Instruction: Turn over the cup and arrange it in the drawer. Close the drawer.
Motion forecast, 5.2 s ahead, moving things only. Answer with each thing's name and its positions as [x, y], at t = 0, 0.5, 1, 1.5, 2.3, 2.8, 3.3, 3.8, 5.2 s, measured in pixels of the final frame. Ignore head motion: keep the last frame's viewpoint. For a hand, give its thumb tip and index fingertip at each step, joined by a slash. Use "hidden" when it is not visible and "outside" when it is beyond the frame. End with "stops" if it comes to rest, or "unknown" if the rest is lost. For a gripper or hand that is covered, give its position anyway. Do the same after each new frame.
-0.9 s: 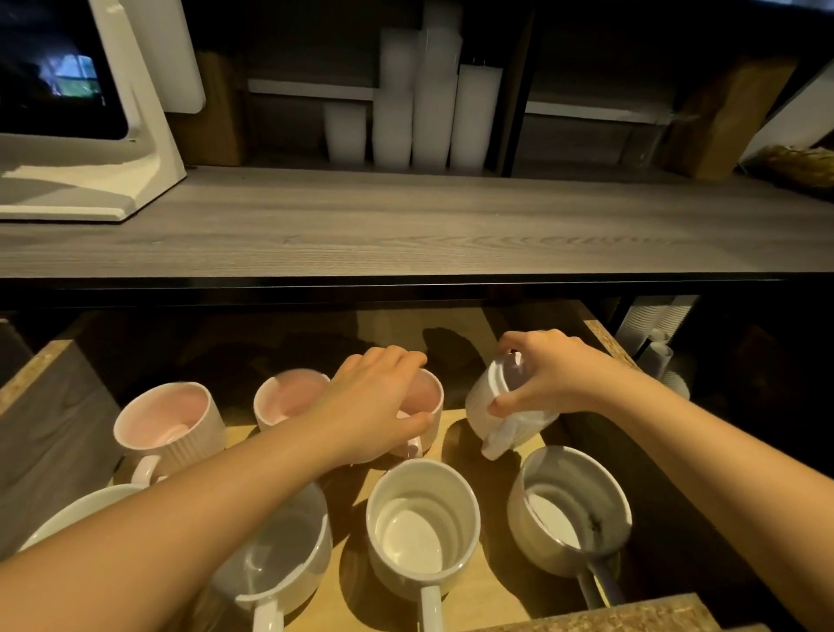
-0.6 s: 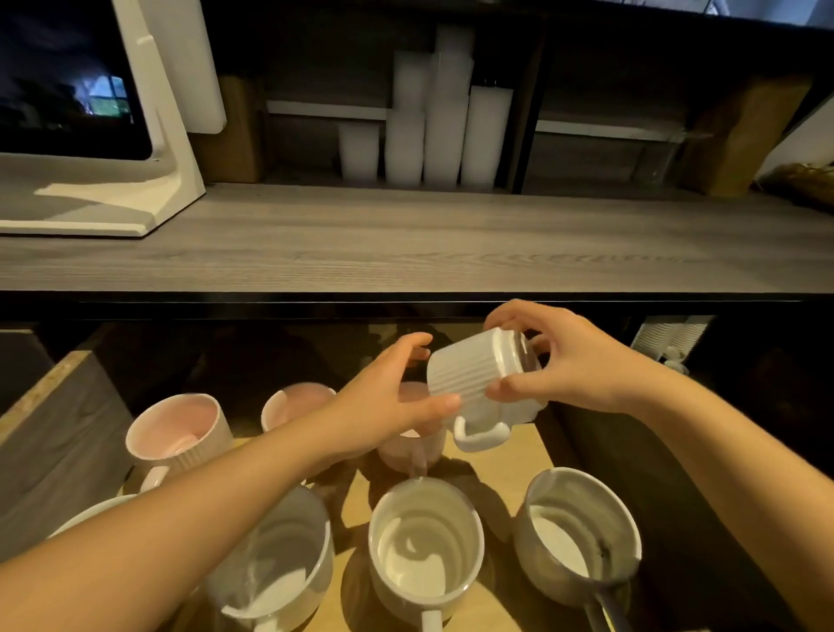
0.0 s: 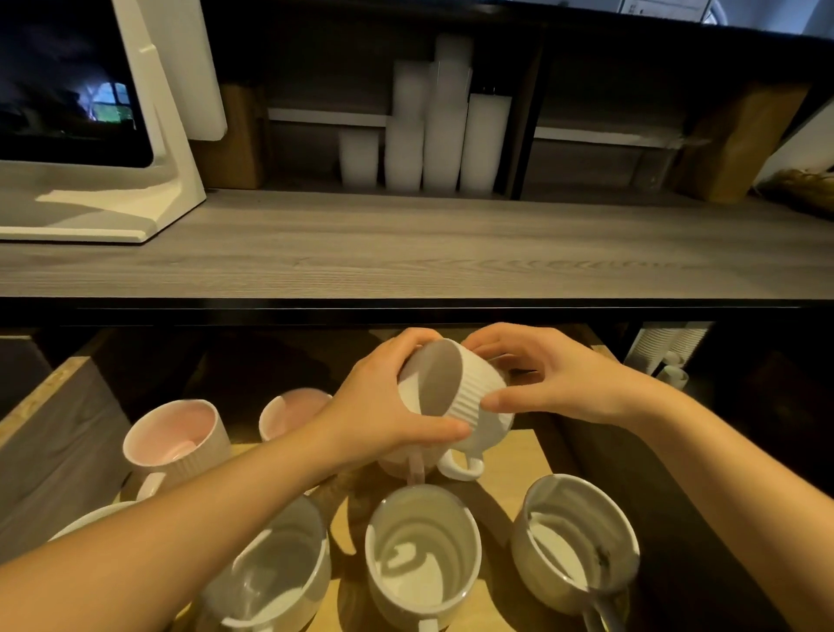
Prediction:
small white ribbed cup: [456, 397] [442, 389] [512, 392] [518, 430] [516, 429] [522, 441] [532, 543] [532, 543] hidden
gray wooden drawer: [354, 495] [354, 495] [354, 495] [354, 495] [354, 495] [354, 495] [354, 495] [366, 513] [378, 404]
left hand: [475, 430]/[456, 342] [475, 419]/[444, 318] [467, 419]/[453, 342] [434, 438]/[423, 369] [432, 430]/[428, 373] [431, 415]/[429, 372] outside/[342, 552] outside/[298, 514] [351, 353]/[330, 282]
right hand: [472, 397]/[452, 355] [454, 362]/[451, 355] [533, 352]/[531, 360] [538, 397]/[530, 395] [493, 433]/[502, 380] [465, 405]/[471, 361] outside/[341, 542] outside/[372, 514] [366, 375]/[381, 301]

